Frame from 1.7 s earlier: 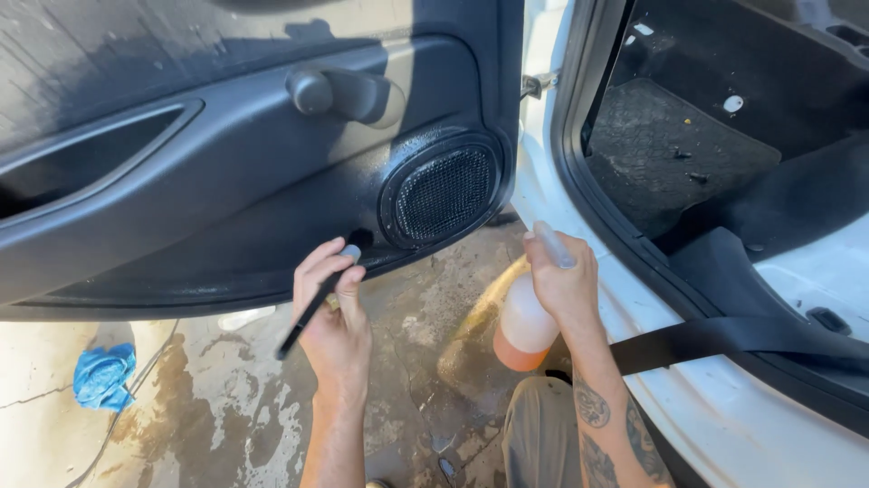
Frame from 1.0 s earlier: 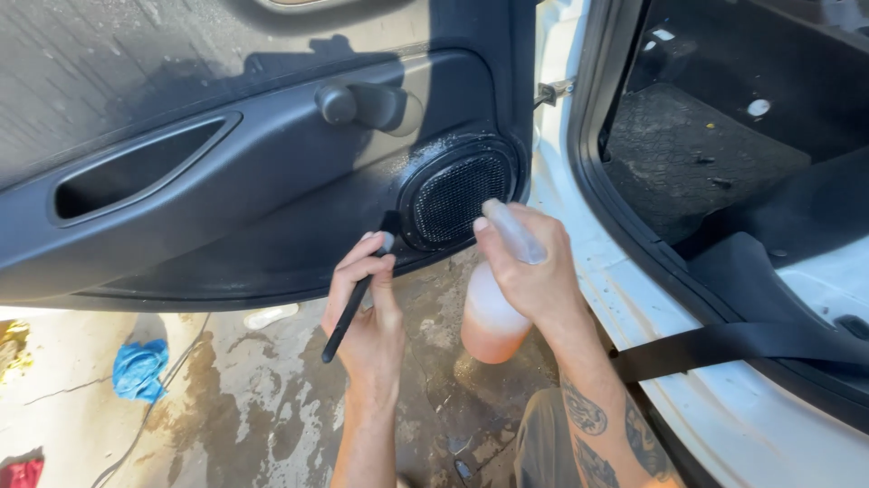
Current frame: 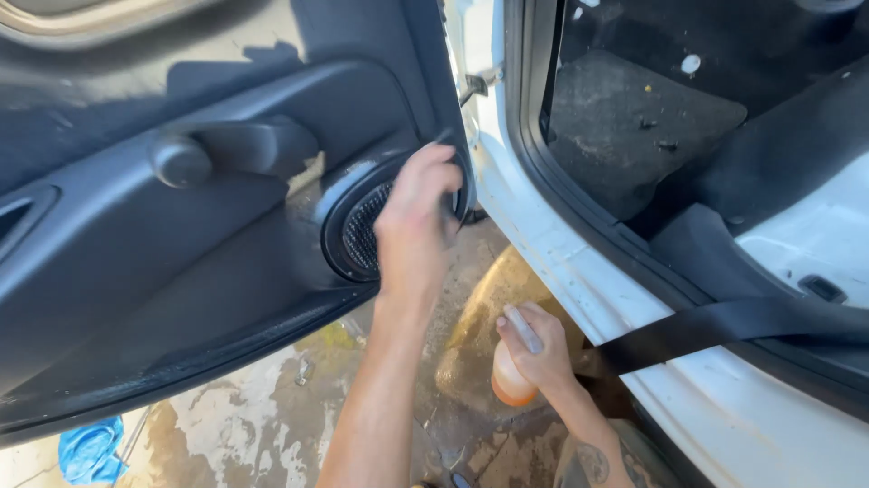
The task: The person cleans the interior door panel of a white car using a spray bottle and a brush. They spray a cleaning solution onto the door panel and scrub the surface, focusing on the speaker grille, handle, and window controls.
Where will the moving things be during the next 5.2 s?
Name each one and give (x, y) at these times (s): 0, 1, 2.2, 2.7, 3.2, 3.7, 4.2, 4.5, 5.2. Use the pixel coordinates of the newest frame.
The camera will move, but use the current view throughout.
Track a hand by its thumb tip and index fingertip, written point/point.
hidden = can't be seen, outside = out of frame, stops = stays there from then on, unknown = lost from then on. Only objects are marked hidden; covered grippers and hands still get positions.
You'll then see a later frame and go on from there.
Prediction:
black detailing brush: (447, 201) (481, 217) (393, 323) (440, 267) (482, 240) (501, 220) (482, 162) (470, 138) (470, 130)
translucent spray bottle with orange liquid: (516, 359) (522, 344) (520, 347) (515, 343) (513, 345) (503, 337) (504, 343) (498, 336) (508, 342)
left hand: (448, 232)/(456, 188) (457, 156)/(466, 174) (411, 309)/(407, 320) (447, 272)/(447, 274) (473, 226)/(477, 222) (495, 202)/(494, 208) (485, 152)/(498, 157) (476, 143)/(484, 133) (484, 143)/(485, 142)
right hand: (497, 320)/(502, 334) (504, 304)/(512, 321) (508, 303)/(512, 317) (501, 299)/(508, 308) (505, 293)/(510, 305) (497, 287)/(500, 299) (494, 294)/(495, 302) (498, 292)/(493, 302) (502, 293)/(502, 297)

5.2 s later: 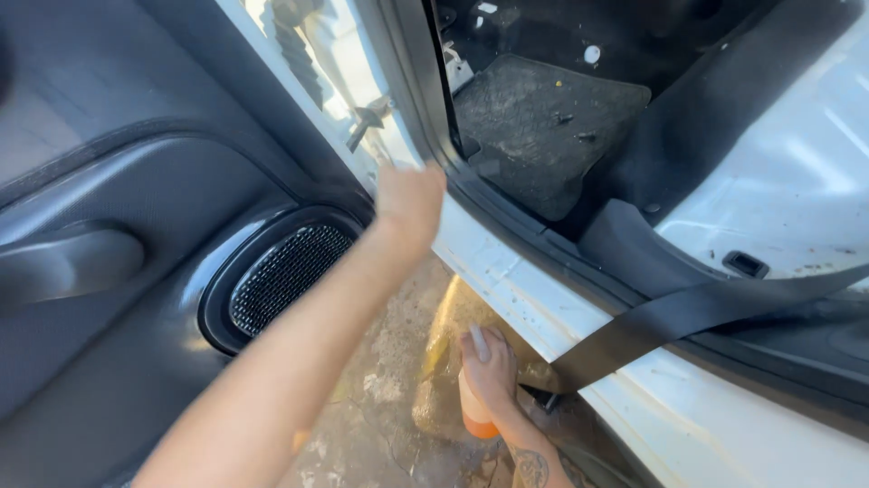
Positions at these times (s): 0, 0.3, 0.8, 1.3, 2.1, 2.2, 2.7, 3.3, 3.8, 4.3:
black detailing brush: (405, 183) (413, 200) (362, 367) (325, 403) (291, 467) outside outside outside outside outside
translucent spray bottle with orange liquid: (479, 386) (472, 379) (466, 383) (481, 398) outside outside outside outside outside outside
left hand: (420, 193)/(421, 192) (418, 227)/(418, 212) (350, 364)/(349, 370) (317, 398)/(319, 399) (287, 445)/(290, 459) outside outside outside outside outside
right hand: (466, 336)/(468, 340) (461, 334)/(462, 340) (455, 334)/(463, 345) (478, 342)/(487, 355) (290, 483)/(300, 485) (297, 485)/outside outside outside (174, 467)/(222, 486) (177, 442)/(225, 459)

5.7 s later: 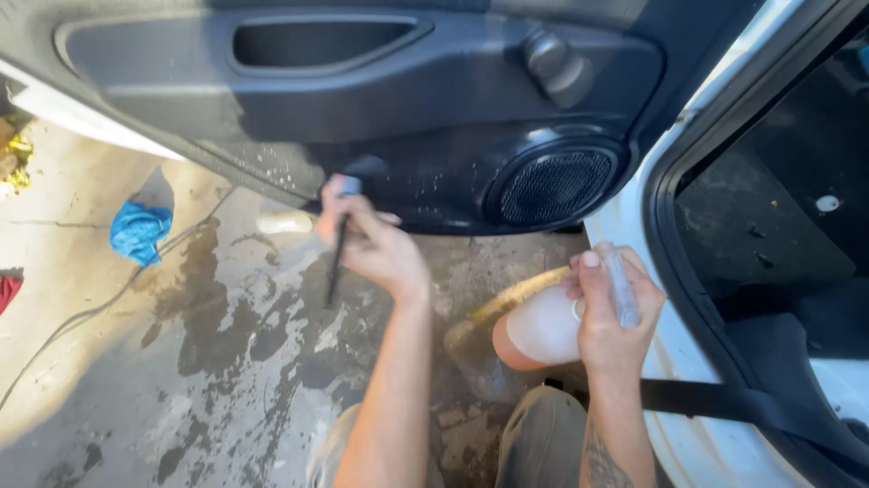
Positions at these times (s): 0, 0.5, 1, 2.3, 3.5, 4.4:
black detailing brush: (341, 237) (430, 210) (421, 227) (427, 282) (256, 253) (233, 242)
translucent spray bottle with orange liquid: (559, 323) (554, 318) (554, 318) (569, 316) (556, 327) (533, 325)
left hand: (350, 194)/(356, 193) (453, 176)/(462, 192) (425, 204)/(444, 204) (437, 256)/(440, 255) (275, 218)/(281, 219) (238, 193)/(258, 207)
right hand: (583, 256)/(567, 293) (582, 253)/(567, 287) (584, 254)/(570, 292) (595, 266)/(585, 269) (590, 270)/(580, 275) (565, 268)/(554, 279)

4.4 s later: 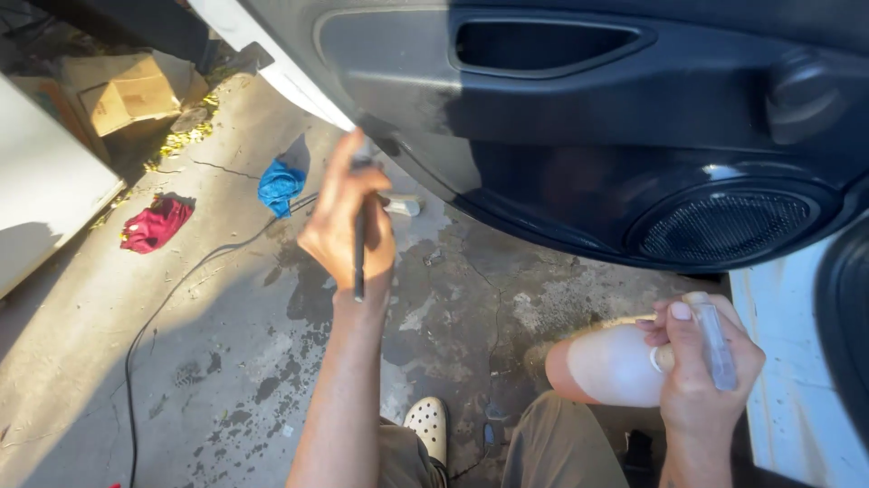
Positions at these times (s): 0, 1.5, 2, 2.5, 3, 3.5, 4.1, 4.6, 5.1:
black detailing brush: (360, 217) (497, 254) (428, 247) (348, 189) (343, 192) (269, 97) (324, 167) (266, 96) (342, 179)
translucent spray bottle with orange liquid: (627, 363) (612, 358) (626, 356) (595, 353) (515, 342) (486, 323) (478, 319) (486, 333) (453, 283)
left hand: (373, 173)/(389, 190) (509, 248)/(517, 250) (449, 225)/(454, 231) (379, 156)/(373, 166) (371, 170)/(373, 182) (305, 114)/(305, 95) (332, 164)/(347, 164) (285, 75)/(298, 84) (358, 172)/(364, 170)
right hand: (678, 311)/(660, 320) (658, 309)/(639, 321) (688, 302)/(672, 304) (662, 296)/(650, 334) (506, 337)/(524, 315) (508, 288)/(503, 276) (487, 255)/(483, 243) (488, 269)/(482, 272) (431, 204)/(432, 177)

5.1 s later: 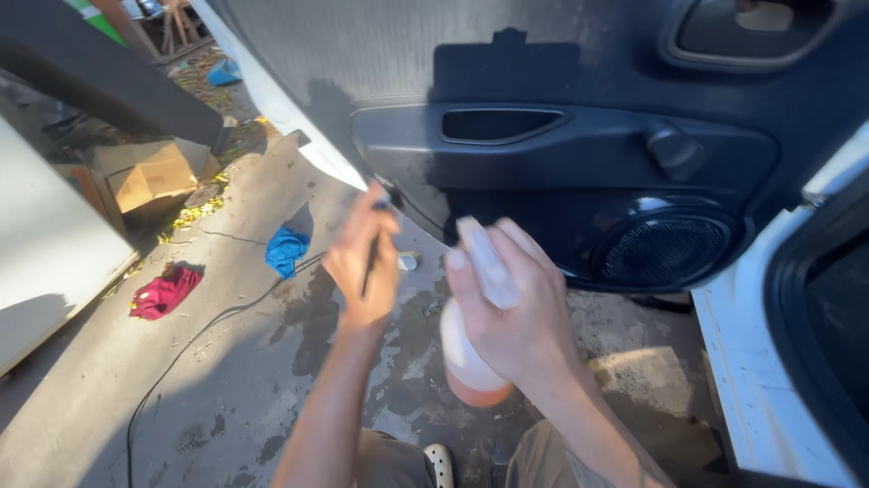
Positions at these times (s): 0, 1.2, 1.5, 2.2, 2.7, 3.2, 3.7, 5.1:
black detailing brush: (375, 244) (402, 313) (423, 321) (439, 328) (447, 328) (439, 322) (398, 294) (426, 97)
translucent spray bottle with orange liquid: (479, 325) (547, 356) (608, 345) (689, 322) (604, 315) (622, 298) (507, 272) (507, 399)
left hand: (388, 238)/(394, 236) (427, 280)/(432, 308) (450, 303)/(452, 319) (462, 310)/(463, 330) (470, 308)/(474, 324) (460, 304)/(465, 323) (439, 277)/(421, 274) (435, 115)/(469, 116)
right hand: (455, 258)/(454, 236) (523, 287)/(535, 311) (610, 284)/(610, 279) (716, 246)/(708, 259) (598, 244)/(593, 260) (634, 203)/(627, 255) (474, 164)/(478, 203) (494, 398)/(475, 385)

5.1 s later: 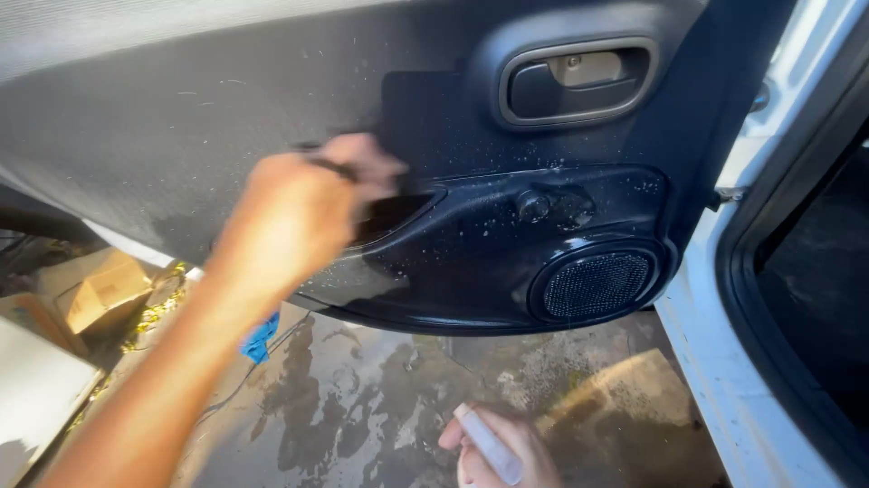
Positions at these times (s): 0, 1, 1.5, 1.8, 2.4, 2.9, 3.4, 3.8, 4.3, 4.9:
black detailing brush: (333, 168) (242, 193) (168, 243) (148, 218) (217, 271) (286, 324) (417, 316) (375, 319) (420, 317) (542, 301)
translucent spray bottle with orange liquid: (485, 458) (553, 455) (568, 455) (567, 459) (567, 442) (589, 449) (581, 456) (595, 460) outside outside
left hand: (346, 185)/(385, 179) (295, 232)/(283, 234) (232, 259)/(210, 276) (216, 227)/(192, 236) (246, 247)/(231, 264) (303, 279)/(297, 300) (433, 283)/(434, 308) (392, 287)/(399, 291) (452, 309)/(459, 282) (565, 282)/(552, 292)
right hand: (471, 459)/(449, 448) (556, 433)/(536, 432) (578, 438)/(562, 419) (591, 434)/(573, 419) (602, 420)/(585, 407) (617, 425)/(604, 415) (617, 431)/(604, 426) (629, 437)/(615, 427) (639, 462)/(624, 449) outside/(621, 475)

